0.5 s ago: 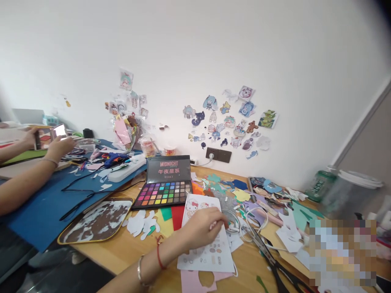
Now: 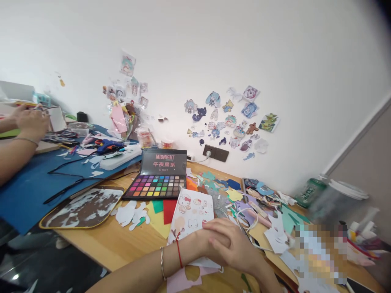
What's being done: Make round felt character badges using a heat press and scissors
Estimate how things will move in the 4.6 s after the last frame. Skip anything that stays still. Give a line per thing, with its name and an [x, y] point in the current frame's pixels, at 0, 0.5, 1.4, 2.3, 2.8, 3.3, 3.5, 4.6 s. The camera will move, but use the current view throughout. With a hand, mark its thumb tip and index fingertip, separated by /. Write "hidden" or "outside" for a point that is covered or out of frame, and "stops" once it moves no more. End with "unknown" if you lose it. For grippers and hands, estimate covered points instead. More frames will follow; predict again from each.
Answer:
large black scissors: [258, 259] [258, 259] [254, 254] [277, 227] [256, 224] [249, 215] [244, 208] [249, 227]
right hand: [212, 237]/[203, 228] [232, 226]/[235, 240] [240, 231]/[244, 229] [302, 213]/[290, 206] [280, 212]/[275, 205] [272, 209]/[265, 201] [256, 211]/[252, 203] [226, 227]/[225, 215]

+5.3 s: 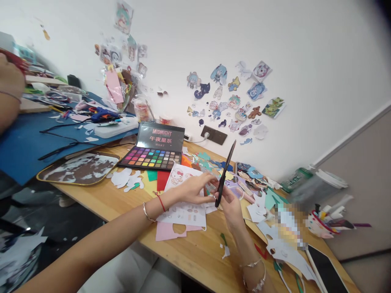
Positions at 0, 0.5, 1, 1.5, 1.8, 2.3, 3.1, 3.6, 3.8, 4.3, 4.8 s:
large black scissors: [224, 177] [232, 178] [241, 183] [243, 179] [251, 182] [263, 189] [257, 184] [264, 184] [261, 186] [263, 179] [205, 192]
white Hello Kitty pattern sheet: [185, 196] [179, 195] [195, 165] [206, 165] [212, 164] [223, 164] [216, 185] [218, 179] [216, 174] [200, 151] [200, 158]
left hand: [214, 198]/[217, 181] [185, 169]/[193, 161] [173, 149]/[172, 145] [180, 151]/[176, 148] [185, 149]/[186, 148] [196, 160]/[201, 167] [201, 165]/[202, 177] unknown
right hand: [216, 193]/[215, 182] [216, 191]/[218, 192] [222, 188]/[227, 187] [219, 190]/[225, 189] [226, 190]/[233, 189] [235, 188]/[244, 189] [226, 197]/[232, 194] [231, 194]/[238, 191] [228, 193]/[237, 191] [243, 189]/[240, 187] [215, 204]/[202, 222]

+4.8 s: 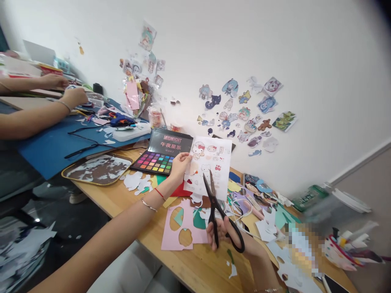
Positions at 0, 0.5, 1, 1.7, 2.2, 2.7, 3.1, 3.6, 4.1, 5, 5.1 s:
large black scissors: [214, 203] [206, 203] [204, 204] [202, 201] [201, 200] [200, 201] [202, 201] [201, 205] [201, 205] [201, 210] [201, 209]
white Hello Kitty pattern sheet: [209, 167] [212, 165] [211, 168] [217, 171] [217, 169] [218, 169] [219, 163] [211, 169] [214, 170] stops
left hand: [192, 157]/[191, 156] [191, 159]/[191, 158] [193, 160]/[192, 161] [197, 163]/[196, 165] [196, 163]/[196, 165] [196, 163]/[195, 164] [195, 158]/[196, 160] [192, 150]/[191, 152] [192, 150]/[191, 152] [190, 148]/[189, 152] [189, 148]/[188, 152]
right hand: [224, 216]/[209, 234] [215, 216]/[203, 239] [213, 219]/[199, 237] [208, 217]/[199, 238] [206, 217]/[201, 240] [203, 218]/[202, 238] [204, 215]/[204, 235] [204, 223]/[207, 236] [206, 224]/[205, 233] [215, 232]/[200, 243] [215, 231]/[199, 243]

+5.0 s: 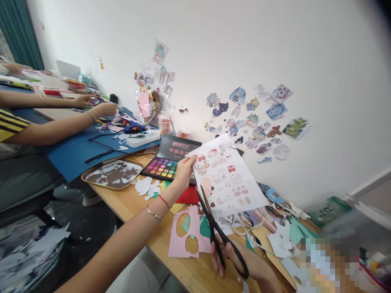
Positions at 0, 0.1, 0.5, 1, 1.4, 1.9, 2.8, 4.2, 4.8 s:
large black scissors: [210, 218] [210, 218] [211, 217] [212, 215] [211, 214] [211, 260] [219, 227] stops
white Hello Kitty pattern sheet: [226, 177] [226, 176] [218, 170] [218, 171] [228, 185] [217, 219] [211, 229] stops
round white badge with blue-haired character: hidden hidden hidden hidden [168, 163] [168, 163] [183, 162] [222, 192] [221, 191]
left hand: [199, 156]/[198, 159] [198, 155]/[197, 159] [194, 154]/[193, 157] [194, 155]/[193, 159] [203, 163]/[203, 168] [210, 187]/[207, 189] [180, 163]/[183, 151] [212, 190]/[214, 188] [217, 197]/[216, 196]
right hand: [225, 243]/[209, 254] [225, 242]/[209, 254] [223, 239]/[209, 251] [223, 238]/[212, 252] [222, 234]/[213, 249] outside/[230, 292] [239, 238]/[236, 229] [225, 193]/[225, 193] [224, 193]/[224, 192]

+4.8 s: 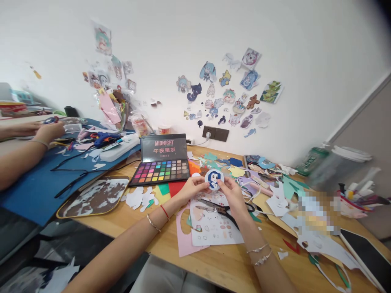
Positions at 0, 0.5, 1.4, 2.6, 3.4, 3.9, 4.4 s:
left hand: [211, 185]/[211, 184] [210, 183]/[210, 183] [212, 186]/[212, 184] [144, 152]/[146, 146] [109, 160]/[121, 160] [109, 162]/[123, 157] [106, 163]/[120, 153]
right hand: [217, 179]/[218, 177] [214, 184]/[217, 178] [212, 184]/[215, 179] [215, 182]/[218, 179] [212, 185]/[215, 181] stops

